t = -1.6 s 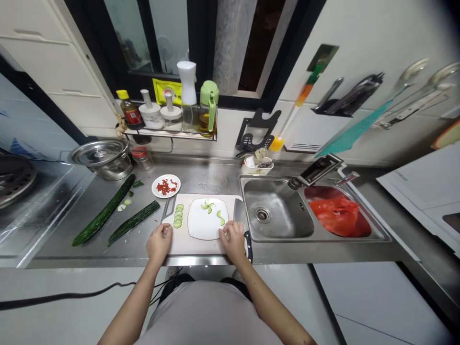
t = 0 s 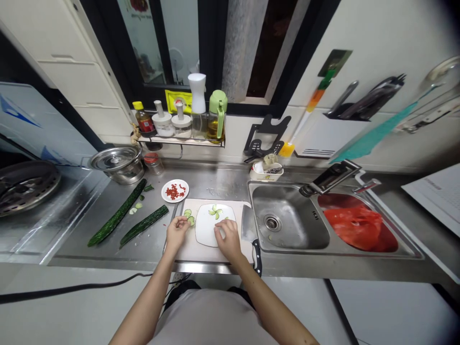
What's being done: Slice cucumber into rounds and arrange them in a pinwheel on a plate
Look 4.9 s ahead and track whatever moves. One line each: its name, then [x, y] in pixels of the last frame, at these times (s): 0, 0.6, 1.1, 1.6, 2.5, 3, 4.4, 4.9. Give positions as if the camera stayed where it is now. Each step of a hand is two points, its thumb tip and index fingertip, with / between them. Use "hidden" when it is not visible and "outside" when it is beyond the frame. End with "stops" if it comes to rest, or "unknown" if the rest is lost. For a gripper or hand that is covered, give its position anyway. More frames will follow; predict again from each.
cucumber slice: [190, 221] [207, 215] [210, 213] [210, 213] [218, 216] [226, 222] stops
left hand: [190, 220]/[187, 220] [203, 212]/[201, 212] [209, 211]/[206, 205] [212, 213]/[208, 206] [219, 217]/[214, 212] unknown
right hand: [217, 228]/[214, 227] [210, 211]/[210, 214] [213, 214]/[213, 217] [211, 216]/[214, 219] [222, 218]/[222, 220] [229, 221]/[228, 223] stops

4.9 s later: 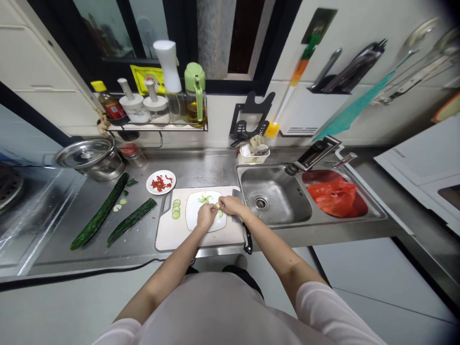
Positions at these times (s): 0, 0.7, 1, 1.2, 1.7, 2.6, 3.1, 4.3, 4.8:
left hand: [215, 210]/[218, 210] [214, 211]/[216, 211] [214, 211]/[216, 211] [214, 211]/[216, 211] [209, 211]/[211, 210] [202, 209]/[206, 202] [203, 209]/[206, 203] [204, 216]/[210, 210] [173, 218]/[172, 212]
right hand: [221, 206]/[221, 206] [223, 207]/[224, 206] [223, 207]/[223, 207] [224, 207]/[223, 207] [227, 205]/[227, 205] [212, 209]/[209, 205] [219, 205]/[216, 201] [232, 203]/[233, 202] [237, 211]/[236, 210]

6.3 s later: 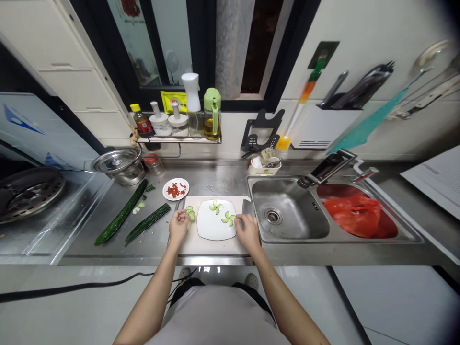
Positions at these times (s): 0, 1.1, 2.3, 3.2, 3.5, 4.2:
cucumber slice: [191, 216] [212, 209] [216, 212] [215, 227] stops
left hand: [190, 214]/[188, 209] [212, 208]/[208, 201] [216, 215]/[213, 206] [210, 228]/[214, 223] stops
right hand: [237, 219]/[235, 218] [217, 211]/[214, 211] [219, 217]/[217, 220] [220, 229]/[218, 231] [219, 232]/[218, 233] [218, 233]/[217, 233]

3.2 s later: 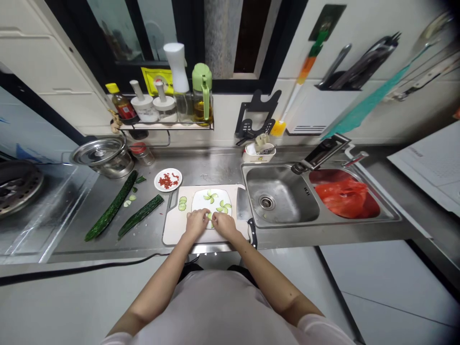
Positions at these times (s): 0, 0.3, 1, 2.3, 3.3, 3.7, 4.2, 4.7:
cucumber slice: [182, 207] [182, 207] [182, 207] [182, 207] [186, 210] [198, 208] [201, 208] [202, 206]
left hand: [205, 218]/[209, 213] [206, 217]/[210, 214] [207, 218]/[209, 214] [200, 214]/[201, 211] [185, 209]/[182, 209] [195, 208]/[191, 206] [198, 204]/[195, 205] [199, 201]/[200, 200]
right hand: [215, 218]/[214, 220] [214, 221]/[213, 222] [213, 223]/[212, 222] [215, 220]/[213, 216] [217, 214]/[214, 213] [204, 207]/[202, 205] [204, 203]/[203, 205] [205, 203]/[204, 205]

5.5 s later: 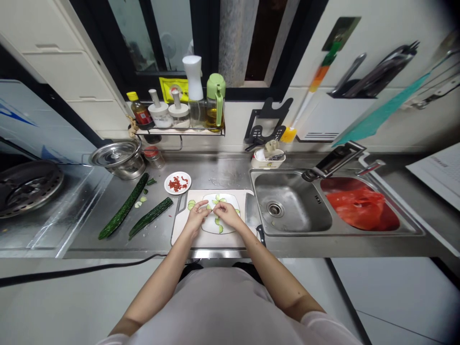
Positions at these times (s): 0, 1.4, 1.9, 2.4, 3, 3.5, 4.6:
cucumber slice: [211, 211] [219, 222] stops
left hand: [212, 210]/[208, 201] [216, 225]/[218, 225] [216, 224]/[216, 225] [215, 225]/[217, 225] [215, 225]/[216, 224] [213, 223]/[214, 222] [209, 223]/[214, 222]
right hand: [215, 210]/[214, 212] [222, 222]/[221, 224] [221, 221]/[221, 223] [222, 221]/[221, 223] [225, 220]/[222, 220] [226, 223]/[226, 221] [226, 223]/[226, 222]

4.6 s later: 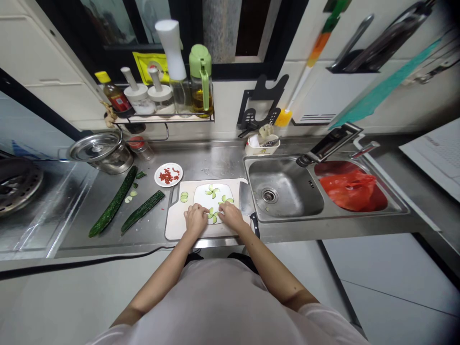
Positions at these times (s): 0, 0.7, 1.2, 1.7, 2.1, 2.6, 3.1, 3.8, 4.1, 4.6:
cucumber slice: [184, 198] [184, 198] [184, 197] [193, 198] [203, 198] [203, 200] [201, 197] stops
left hand: [203, 214]/[208, 212] [185, 206]/[185, 201] [183, 200]/[179, 199] unknown
right hand: [220, 213]/[220, 212] [222, 208]/[220, 209] [224, 209]/[222, 210] [226, 206]/[223, 208] [207, 198]/[205, 196] [207, 198]/[203, 198] [206, 201]/[205, 202] [204, 202]/[204, 204] stops

